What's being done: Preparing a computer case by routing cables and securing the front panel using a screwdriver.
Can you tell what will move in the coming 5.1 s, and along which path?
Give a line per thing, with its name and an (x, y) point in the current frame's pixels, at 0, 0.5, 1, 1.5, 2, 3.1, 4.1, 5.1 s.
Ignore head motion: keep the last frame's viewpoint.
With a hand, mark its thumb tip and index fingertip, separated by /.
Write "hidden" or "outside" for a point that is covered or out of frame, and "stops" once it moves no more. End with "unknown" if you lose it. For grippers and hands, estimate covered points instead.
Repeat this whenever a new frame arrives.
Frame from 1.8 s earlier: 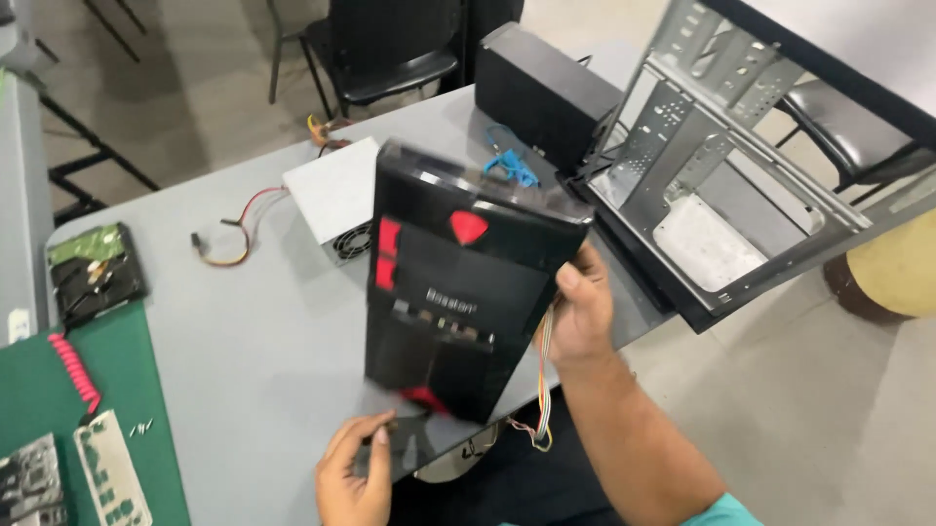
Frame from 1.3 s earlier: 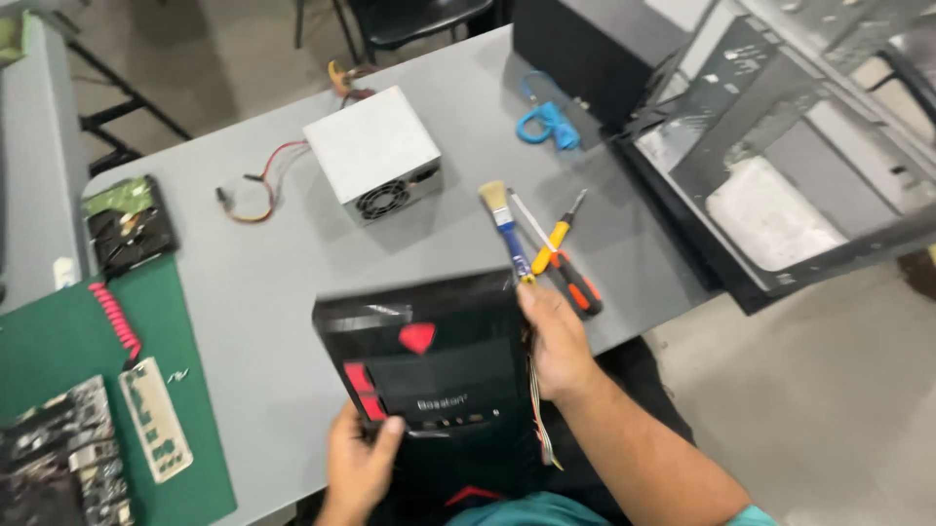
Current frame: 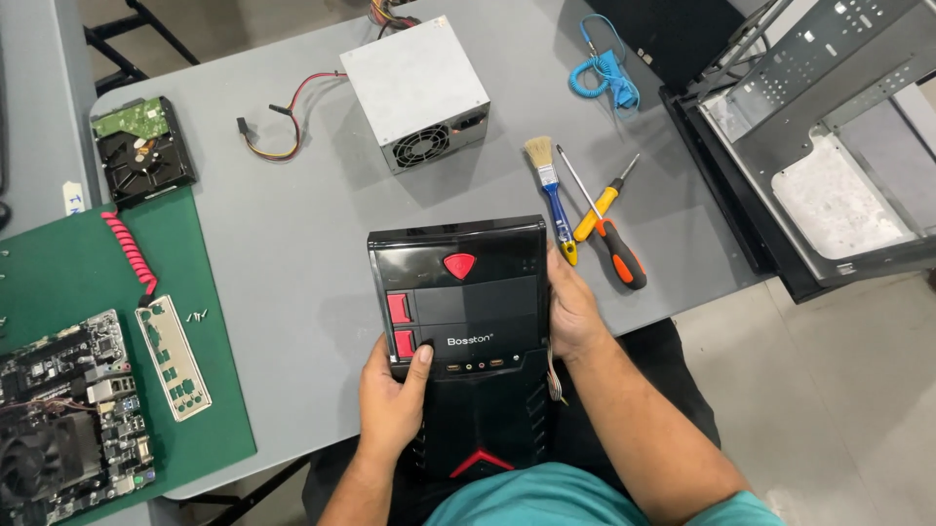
black front panel with red accents: (468, 348) (472, 344) (468, 343) (471, 341) (468, 343) (283, 411) (221, 385) (143, 402)
open metal computer case: (826, 146) (826, 146) (826, 146) (826, 146) (826, 146) (826, 146) (826, 146) (934, 95)
multicolored front panel wires: (554, 380) (559, 375) (556, 373) (557, 374) (558, 372) (380, 383) (454, 358) (425, 341)
left hand: (426, 347)/(422, 332) (431, 342)/(425, 322) (428, 340)/(424, 325) (429, 338)/(425, 322) (424, 334)/(421, 321) (273, 350)/(307, 367) (332, 334)/(381, 323) (209, 363)/(221, 348)
right hand: (550, 251)/(520, 229) (553, 246)/(514, 246) (546, 244)/(506, 249) (550, 244)/(510, 250) (546, 242)/(508, 246) (478, 443)/(479, 444) (572, 303)/(564, 282) outside

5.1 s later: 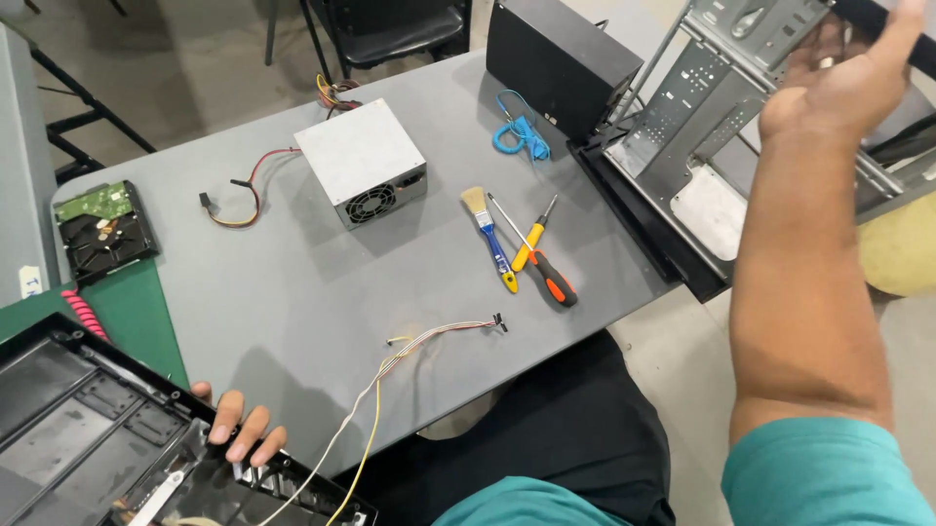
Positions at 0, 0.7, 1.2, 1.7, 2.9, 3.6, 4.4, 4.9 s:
black front panel with red accents: (124, 446) outside outside outside outside (50, 497) (134, 460) (204, 396)
open metal computer case: (746, 131) (597, 175) (435, 222) (368, 281) (418, 295) stops
multicolored front panel wires: (388, 365) (209, 498) outside outside outside (157, 497) (310, 520) outside
left hand: (185, 407)/(199, 386) outside outside outside outside (11, 426)/(57, 421) (132, 408)/(128, 409) (118, 367)/(151, 379)

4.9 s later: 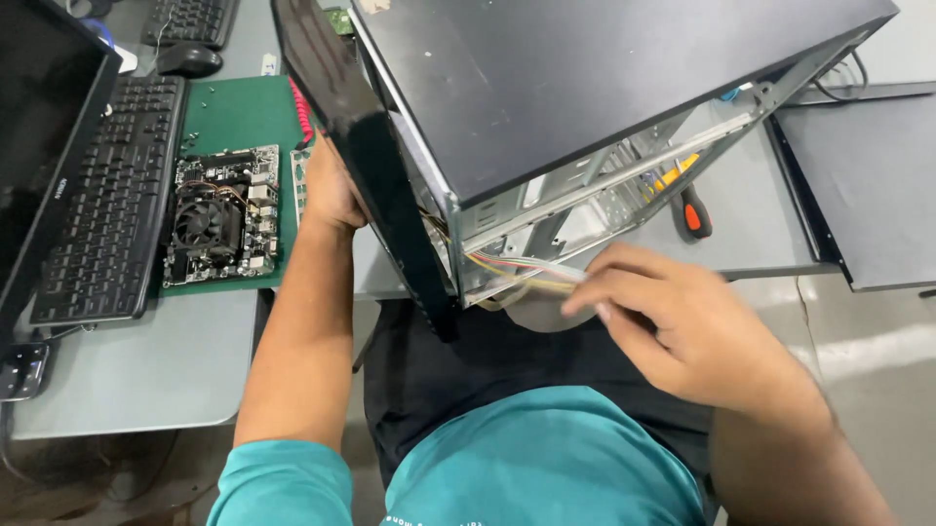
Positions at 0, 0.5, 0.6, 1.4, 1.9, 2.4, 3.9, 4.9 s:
black front panel with red accents: (373, 168) (343, 183) (344, 171) (313, 201) (325, 197) (322, 204) (408, 181) (408, 145)
multicolored front panel wires: (512, 270) (500, 294) (500, 284) (481, 258) (483, 266) (522, 307) (635, 260) (546, 246)
left hand: (333, 110)/(345, 137) (353, 133)/(355, 154) (345, 133)/(350, 147) (316, 158)/(336, 154) (335, 152)/(345, 160) (322, 145)/(340, 160) (310, 119)/(362, 110) (330, 97)/(376, 106)
right hand: (609, 311)/(570, 319) (536, 336)/(548, 344) (536, 341)/(553, 344) (542, 304)/(544, 299) (543, 312)/(525, 313) (593, 325)/(573, 308) (773, 249)/(779, 285) (579, 260)/(578, 240)

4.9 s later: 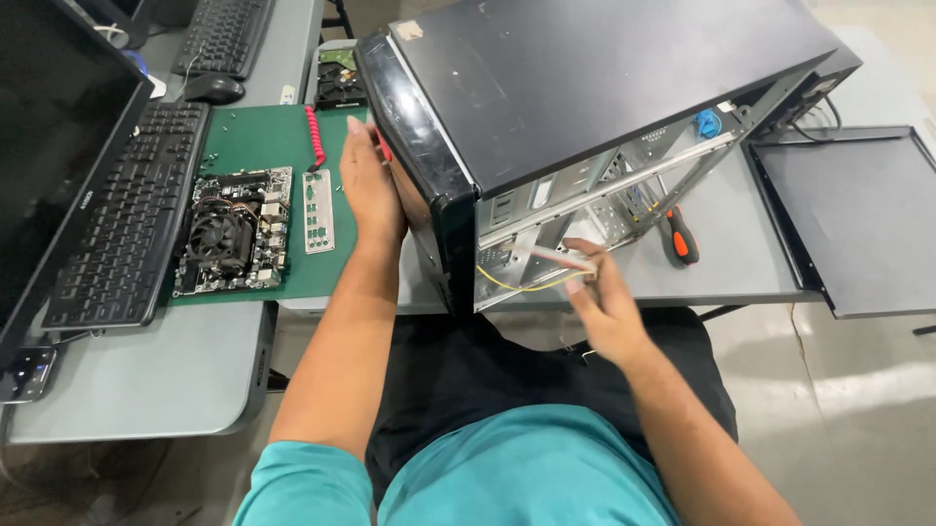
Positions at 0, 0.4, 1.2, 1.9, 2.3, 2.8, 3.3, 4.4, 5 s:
black front panel with red accents: (420, 168) (420, 169) (427, 160) (425, 162) (424, 166) (423, 169) (434, 165) (453, 177) (430, 175)
multicolored front panel wires: (544, 266) (535, 266) (525, 261) (524, 265) (522, 268) (532, 273) (540, 259) (529, 279) (529, 274)
left hand: (352, 123)/(392, 133) (465, 270)/(356, 86) (473, 246)/(401, 84) (469, 230)/(391, 79) (470, 238)/(389, 88) (464, 241)/(385, 89) (482, 246)/(397, 90) (505, 248)/(421, 108) (453, 257)/(399, 100)
right hand: (575, 280)/(574, 261) (555, 274)/(562, 274) (549, 272)/(559, 279) (551, 271)/(559, 285) (553, 274)/(556, 283) (569, 278)/(558, 286) (587, 266)/(590, 278) (557, 271)/(565, 300) (564, 274)/(577, 298)

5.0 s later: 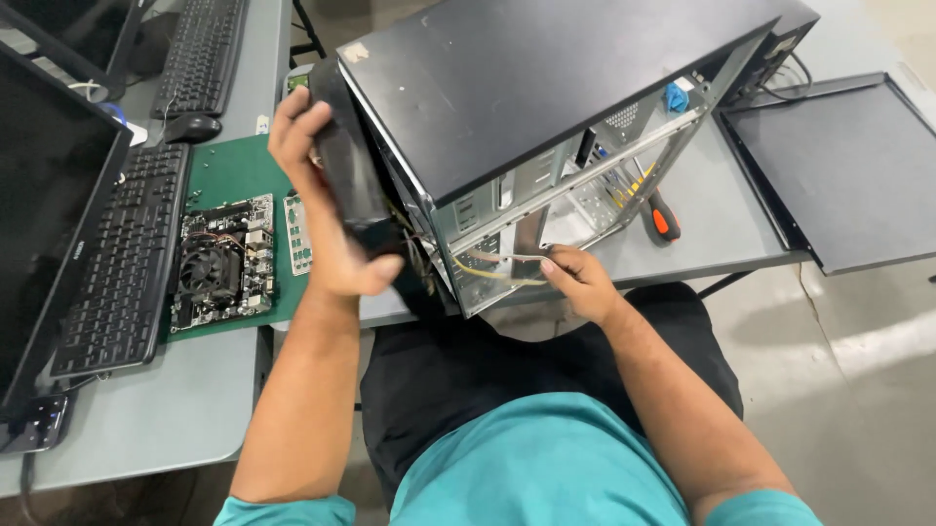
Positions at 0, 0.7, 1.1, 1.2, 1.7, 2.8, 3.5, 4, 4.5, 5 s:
black front panel with red accents: (366, 183) (386, 178) (404, 180) (404, 182) (401, 181) (382, 172) (362, 176) (381, 172) (383, 175) (426, 199)
multicolored front panel wires: (509, 267) (518, 259) (510, 263) (510, 265) (512, 264) (507, 264) (508, 261) (507, 265) (507, 266) (527, 262)
left hand: (399, 258)/(326, 115) (450, 249)/(342, 126) (468, 254)/(364, 132) (468, 254)/(364, 132) (464, 250)/(355, 129) (431, 250)/(341, 118) (411, 256)/(320, 118) (436, 246)/(340, 114) (440, 254)/(352, 122) (454, 249)/(423, 127)
right hand: (543, 264)/(560, 285) (564, 263)/(564, 238) (532, 259)/(538, 260) (532, 261)/(537, 260) (530, 260)/(527, 258) (531, 262)/(541, 271) (533, 258)/(540, 267) (531, 261)/(528, 264) (534, 261)/(539, 271) (552, 259)/(543, 239)

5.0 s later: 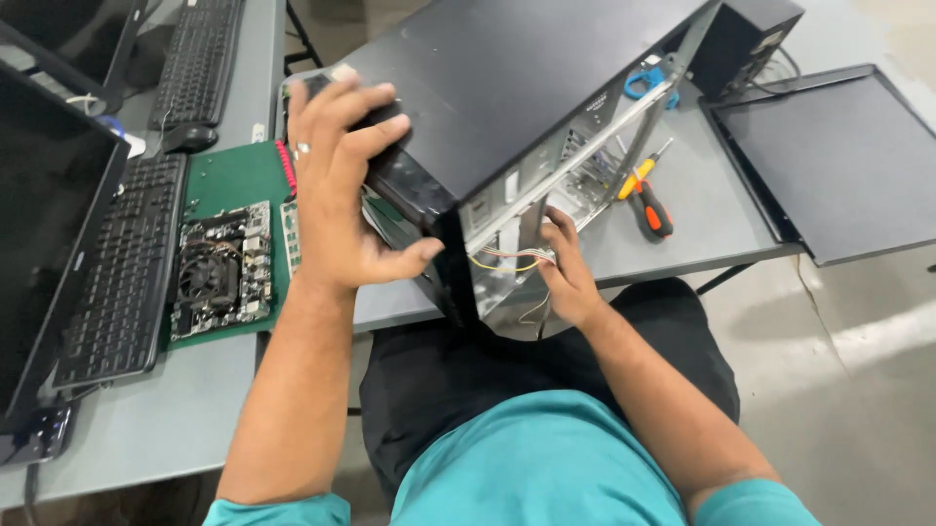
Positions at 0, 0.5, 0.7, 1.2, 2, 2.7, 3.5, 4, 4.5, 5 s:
black front panel with red accents: (409, 197) (375, 160) (366, 143) (372, 137) (340, 229) (477, 264) (484, 256) stops
open metal computer case: (534, 139) (531, 115) (530, 107) (534, 100) (495, 133) (475, 134) (475, 148) stops
multicolored front panel wires: (519, 260) (511, 257) (518, 255) (546, 230) (538, 199) (514, 160) (511, 357) (494, 396) (503, 395) (503, 395)
orange and black screwdriver: (648, 209) (648, 209) (648, 209) (648, 209) (648, 209) (648, 209) (648, 209) (641, 209) (707, 206) (720, 235)
left hand: (439, 246)/(406, 128) (371, 149)/(359, 87) (427, 221)/(348, 166) (418, 221)/(349, 176) (395, 236)/(376, 213) (464, 247)/(488, 262) (464, 319)/(494, 287) (459, 341)/(461, 322) (319, 236)/(320, 223) (315, 213)/(313, 216)
right hand: (543, 257)/(535, 237) (592, 320)/(581, 336) (599, 315)/(583, 319) (632, 278)/(633, 266) (690, 175)/(676, 177) (575, 81)/(637, 94) (606, 366)/(591, 335) (633, 227)/(666, 202) (705, 243)/(703, 245) (725, 274)/(719, 272)

